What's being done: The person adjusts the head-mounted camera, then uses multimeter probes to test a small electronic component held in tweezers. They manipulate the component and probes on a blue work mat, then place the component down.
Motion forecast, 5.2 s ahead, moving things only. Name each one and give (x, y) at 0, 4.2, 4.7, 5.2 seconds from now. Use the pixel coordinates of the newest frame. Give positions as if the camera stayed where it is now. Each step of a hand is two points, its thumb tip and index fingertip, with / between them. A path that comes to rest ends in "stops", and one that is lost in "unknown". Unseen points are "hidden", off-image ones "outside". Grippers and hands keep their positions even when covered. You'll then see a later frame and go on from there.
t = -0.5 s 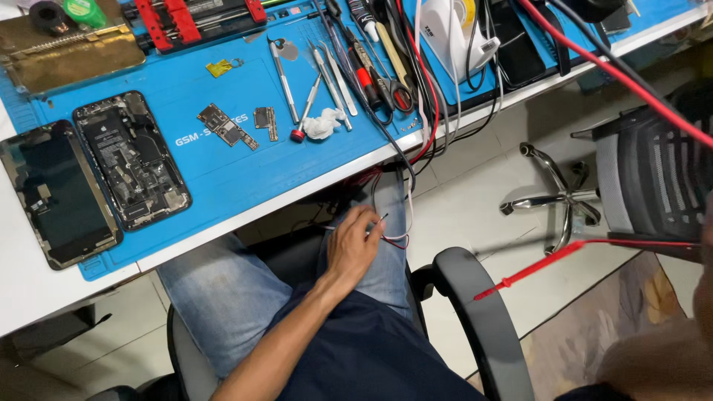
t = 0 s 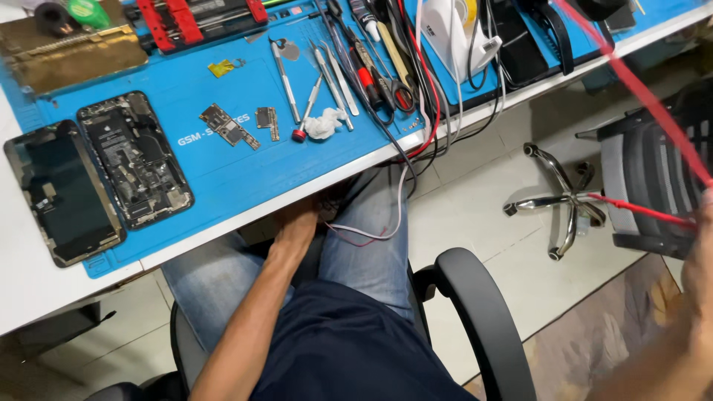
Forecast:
red multimeter probe: (646, 212) hidden (425, 213) (426, 253)
gray cable with small connector: (332, 223) hidden hidden (384, 230)
left hand: (314, 189)/(315, 188) outside outside (390, 243)/(388, 236)

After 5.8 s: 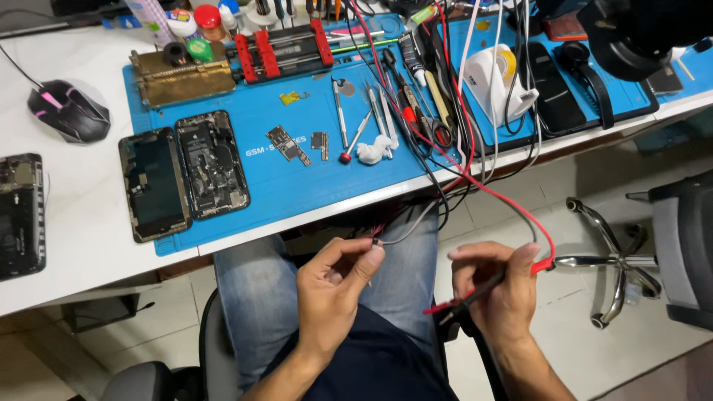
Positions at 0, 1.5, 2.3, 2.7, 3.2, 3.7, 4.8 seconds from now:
red multimeter probe: (490, 287) (354, 194) (433, 178) (438, 165) (397, 219) (400, 221) (388, 218)
black multimeter probe: (474, 296) (335, 182) (321, 194) (299, 188) (314, 199) (303, 199) (297, 218)
gray cable with small connector: (377, 241) hidden (329, 190) (323, 179) (327, 188) (335, 187) (328, 184)
left hand: (378, 253)/(377, 246) (326, 196)/(327, 185) (327, 187)/(328, 176) (319, 181)/(320, 178) (325, 187)/(324, 177) (328, 187)/(325, 187) (326, 189)/(318, 186)
right hand: (536, 248)/(452, 256) (317, 188)/(317, 162) (470, 116)/(409, 157) (372, 165)/(382, 162) (340, 193)/(336, 185) (337, 196)/(339, 189) (332, 185)/(341, 182)

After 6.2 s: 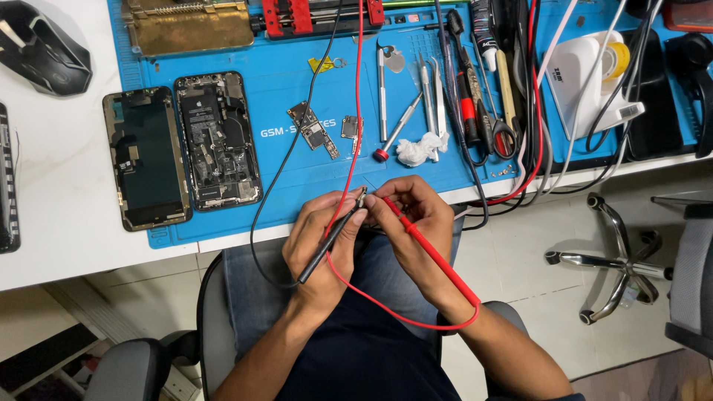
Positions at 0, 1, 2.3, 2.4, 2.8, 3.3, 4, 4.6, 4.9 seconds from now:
red multimeter probe: (432, 252) (445, 282) (474, 237) (474, 237) (471, 238) (475, 242) (468, 239) (446, 272) (412, 265)
black multimeter probe: (328, 242) (325, 235) (329, 238) (329, 238) (328, 237) (327, 238) (329, 236) (329, 213) (322, 207)
gray cable with small connector: (363, 196) (365, 194) (368, 193) (367, 194) (368, 195) (366, 197) (361, 197) (358, 197) (356, 183)
left hand: (363, 206)/(355, 203) (360, 204)/(351, 201) (361, 206)/(354, 203) (361, 205)/(354, 202) (360, 205)/(355, 202) (361, 213)/(355, 201) (359, 212)/(353, 200) (355, 182)/(355, 182) (354, 182)/(352, 182)
right hand: (366, 197)/(376, 194) (400, 197)/(399, 173) (380, 189)/(381, 186) (380, 189)/(380, 186) (379, 190)/(379, 188) (387, 202)/(384, 188) (382, 202)/(377, 189) (386, 201)/(384, 189) (363, 205)/(361, 201)

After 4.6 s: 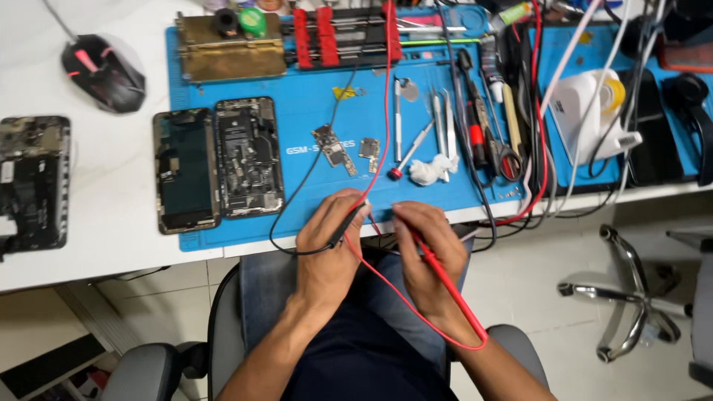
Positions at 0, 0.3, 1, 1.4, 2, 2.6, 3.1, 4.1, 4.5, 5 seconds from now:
red multimeter probe: (451, 287) (419, 280) (408, 286) (410, 285) (406, 282) (405, 289) (405, 290) (400, 286) (409, 285) (440, 248)
black multimeter probe: (343, 227) (337, 222) (318, 208) (321, 203) (323, 203) (320, 200) (323, 202) (318, 187) (324, 199) (324, 197)
gray cable with small connector: (370, 214) (369, 202) (363, 198) stops
left hand: (368, 200)/(368, 201) (368, 200)/(365, 200) (354, 195)/(352, 197) stops
right hand: (395, 219)/(394, 208) (374, 222)/(373, 218) (365, 220)/(362, 215) (366, 218)/(363, 213) (367, 217)/(364, 211) (368, 214)/(364, 210) (367, 216)/(363, 211) (366, 211)/(361, 211) (368, 212)/(363, 210) (374, 206)/(368, 202)

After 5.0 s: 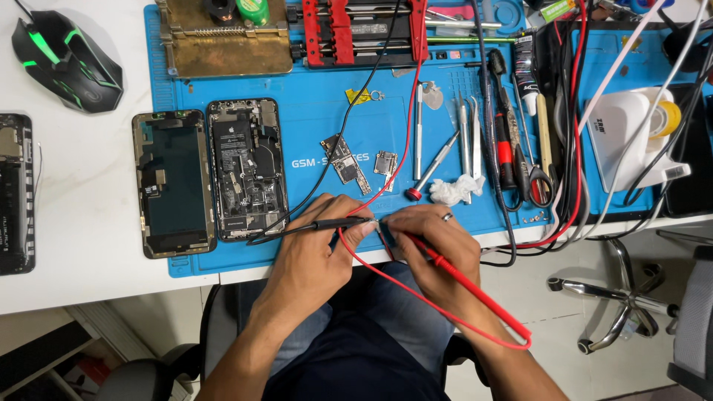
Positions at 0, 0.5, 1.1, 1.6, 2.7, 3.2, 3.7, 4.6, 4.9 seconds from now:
red multimeter probe: (468, 285) (488, 250) (406, 332) (481, 347) outside (548, 377) (503, 398) (493, 400) outside
black multimeter probe: (339, 223) (339, 223) (342, 215) (299, 262) (425, 374) (406, 349) (427, 380) (422, 376) (431, 379)
gray cable with small connector: (379, 226) (375, 226) (376, 232) (397, 250) (447, 352) (438, 333) (437, 345) (440, 351) (447, 349)
left hand: (371, 219)/(372, 218) (368, 222)/(368, 222) (365, 219)/(362, 222) (336, 266)/(359, 255) (446, 374)/(441, 367) (427, 355)/(429, 353) (435, 355)/(432, 343) (441, 350)/(436, 346) (448, 359)/(444, 344)
right hand: (393, 230)/(387, 227) (394, 224)/(389, 223) (379, 251)/(386, 229) (407, 265)/(405, 260) (459, 351)/(450, 345) (458, 331)/(442, 310) (453, 345)/(442, 339) (440, 338)/(437, 339) (447, 336)/(442, 342)

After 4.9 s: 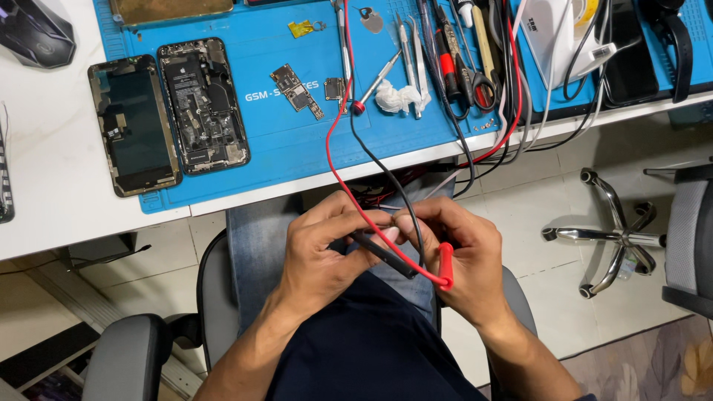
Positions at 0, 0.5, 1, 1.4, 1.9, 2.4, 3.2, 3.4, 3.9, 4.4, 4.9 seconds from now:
red multimeter probe: (446, 265) (441, 267) (428, 241) (434, 239) (447, 228) (445, 225) (447, 177) (454, 162) (447, 141) (440, 114) (426, 98)
black multimeter probe: (382, 254) (373, 266) (330, 221) (302, 209) (297, 241) (300, 232) (305, 220) (300, 234) (360, 261) (350, 225) (344, 204)
gray cable with small connector: (394, 226) (391, 229) (375, 215) (382, 210) (378, 212) (374, 209) (389, 207) (393, 202) (386, 187) (384, 163) (377, 150)
left hand: (396, 234)/(391, 222) (389, 223)/(388, 229) (368, 206)/(369, 214) (313, 192)/(370, 192) (359, 226)/(350, 208) (367, 218)/(358, 211) (371, 203)/(363, 207) (350, 209)/(349, 207) (385, 207)/(383, 218) (380, 171)/(371, 179) (368, 151)/(366, 161)
right hand: (392, 214)/(390, 221) (394, 213)/(386, 222) (382, 220)/(384, 201) (378, 220)/(382, 219) (380, 221)/(381, 217) (372, 220)/(373, 215) (402, 200)/(398, 204) (405, 197)/(400, 201) (394, 182)/(394, 190) (390, 156)/(390, 163) (384, 141)/(386, 148)

